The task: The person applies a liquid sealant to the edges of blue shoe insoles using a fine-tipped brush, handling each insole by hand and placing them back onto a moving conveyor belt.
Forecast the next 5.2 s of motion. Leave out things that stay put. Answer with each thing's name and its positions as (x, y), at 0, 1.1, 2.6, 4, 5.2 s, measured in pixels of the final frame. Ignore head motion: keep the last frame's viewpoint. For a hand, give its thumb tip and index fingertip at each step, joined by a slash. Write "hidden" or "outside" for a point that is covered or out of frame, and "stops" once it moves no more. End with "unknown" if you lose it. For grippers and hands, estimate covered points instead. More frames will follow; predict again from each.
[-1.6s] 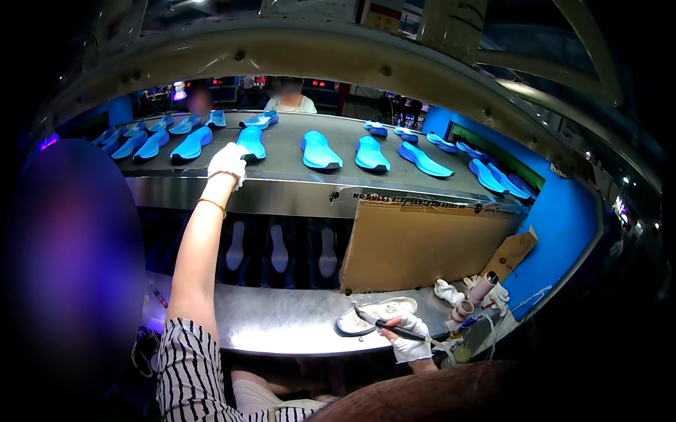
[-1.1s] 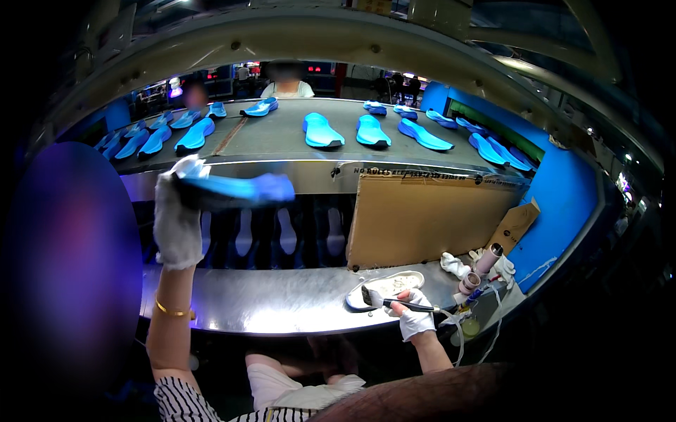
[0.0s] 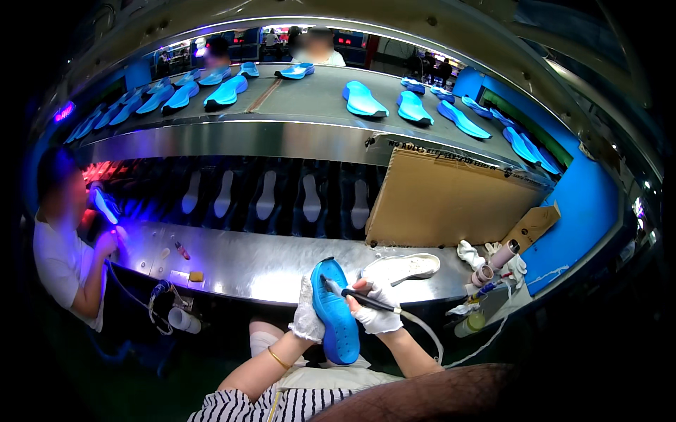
blue shoe sole: (335, 311) (320, 277) (342, 278) (337, 297) (335, 257)
black brush with hose: (361, 298) (362, 328) (381, 305) (362, 325) (365, 335)
left hand: (301, 277)/(334, 276) (285, 272)/(340, 269) (357, 250)/(359, 252) (312, 279)/(342, 277) (296, 269)/(341, 258)
right hand: (344, 301)/(351, 292) (350, 327)/(353, 323) (363, 314)/(361, 311) (352, 321)/(353, 315) (354, 334)/(357, 328)

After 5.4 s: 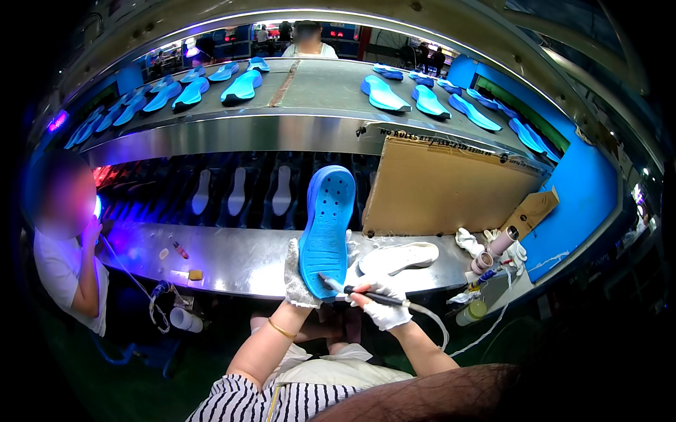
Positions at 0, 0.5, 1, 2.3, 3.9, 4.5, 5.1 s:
blue shoe sole: (326, 231) (330, 227) (352, 248) (331, 253) (317, 88) (317, 88) (277, 323)
blue shoe sole: (241, 88) (241, 88) (241, 88) (241, 88) (241, 88) (271, 85) (288, 362)
black brush with hose: (364, 294) (363, 314) (362, 296) (362, 294) (414, 276) (410, 285) (389, 287)
left hand: (290, 243)/(330, 235) (297, 225)/(336, 225) (331, 228)/(358, 243) (307, 254)/(331, 252) (300, 84)/(290, 76) (262, 112)/(256, 103) (253, 232)/(272, 267)
right hand: (352, 299)/(353, 294) (351, 318)/(351, 313) (348, 304)/(348, 297) (346, 296)/(346, 294) (403, 277)/(411, 274) (395, 288)/(400, 281) (380, 288)/(387, 280)

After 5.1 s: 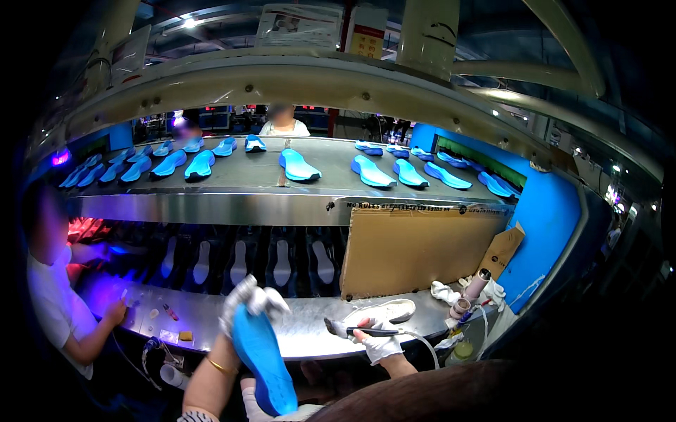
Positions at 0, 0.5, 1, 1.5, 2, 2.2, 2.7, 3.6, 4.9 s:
blue shoe sole: (262, 359) (310, 362) (322, 360) (312, 368) (314, 341) (304, 321) (300, 309) (320, 322) (325, 356)
blue shoe sole: (262, 359) (309, 361) (320, 358) (310, 366) (313, 340) (303, 319) (298, 307) (319, 321) (325, 355)
black brush with hose: (362, 331) (345, 334) (339, 342) (337, 375) (355, 356) (350, 356) (352, 347) (346, 347) (352, 349)
left hand: (243, 278)/(257, 306) (270, 331)/(309, 328) (285, 331)/(311, 326) (278, 334)/(320, 341) (285, 333)/(331, 335) (272, 319)/(327, 315) (267, 310)/(323, 303) (324, 299)/(327, 307) (298, 335)/(328, 332)
right hand: (354, 332)/(359, 325) (332, 337)/(338, 331) (326, 346)/(329, 339) (327, 378)/(329, 370) (343, 363)/(345, 359) (339, 359)/(340, 355) (344, 354)/(347, 348) (339, 358)/(338, 353) (337, 351)/(341, 340)

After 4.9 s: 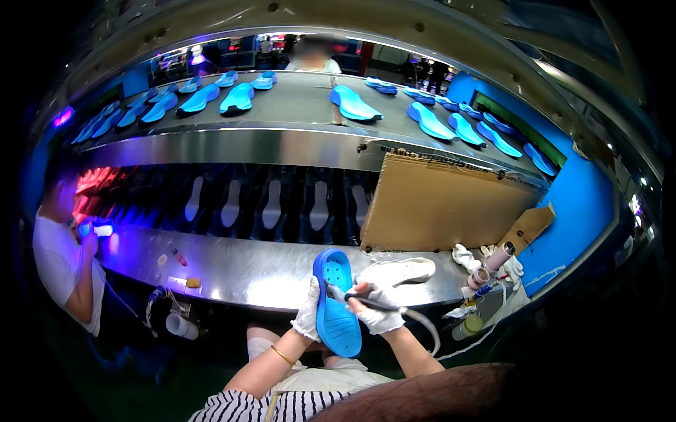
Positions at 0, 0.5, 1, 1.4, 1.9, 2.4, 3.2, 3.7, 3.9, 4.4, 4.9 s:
blue shoe sole: (336, 303) (325, 284) (335, 266) (328, 252) (334, 249) (360, 261) (366, 296) (366, 291) (363, 294) (351, 273) (347, 103)
blue shoe sole: (336, 303) (325, 284) (335, 266) (328, 252) (334, 249) (360, 261) (366, 296) (366, 291) (363, 294) (351, 273) (347, 103)
black brush with hose: (364, 301) (353, 316) (368, 299) (356, 318) (367, 305) (367, 312) (382, 298) (399, 266) (405, 254) (381, 278) (410, 291)
left hand: (312, 278)/(344, 279) (299, 263)/(334, 264) (299, 263)/(344, 256) (295, 258)/(337, 250) (297, 246)/(338, 244) (323, 239)/(356, 250) (355, 264)/(367, 281) (330, 264)/(365, 272) (328, 264)/(362, 272) (320, 254)/(338, 247) (302, 97)/(296, 89)
right hand: (348, 300)/(354, 290) (343, 316)/(346, 307) (355, 301)/(359, 296) (343, 317)/(347, 310) (353, 311)/(354, 307) (355, 317)/(355, 312) (371, 311)/(371, 308) (388, 268)/(389, 265) (395, 254)/(397, 251) (379, 282)/(377, 280) (389, 289)/(398, 285)

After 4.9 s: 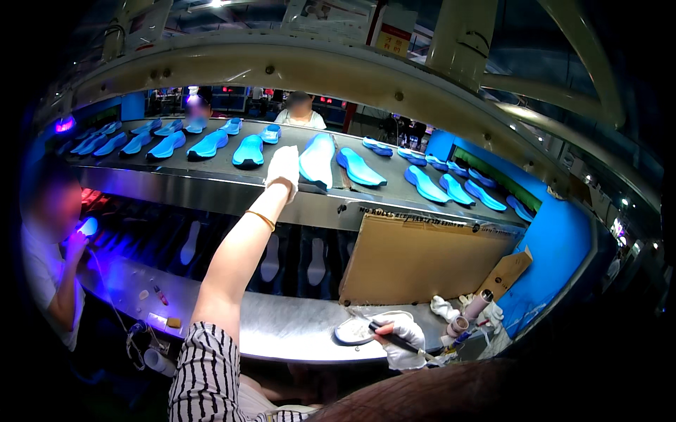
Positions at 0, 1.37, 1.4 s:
blue shoe sole: (249, 151) (311, 379) (315, 380)
black brush with hose: (391, 337) (363, 356) (365, 356)
left hand: (302, 160)/(297, 152) (286, 330)/(327, 344) (290, 333)/(331, 346)
right hand: (371, 334)/(379, 331) (355, 357)/(361, 352) (354, 357)/(360, 352)

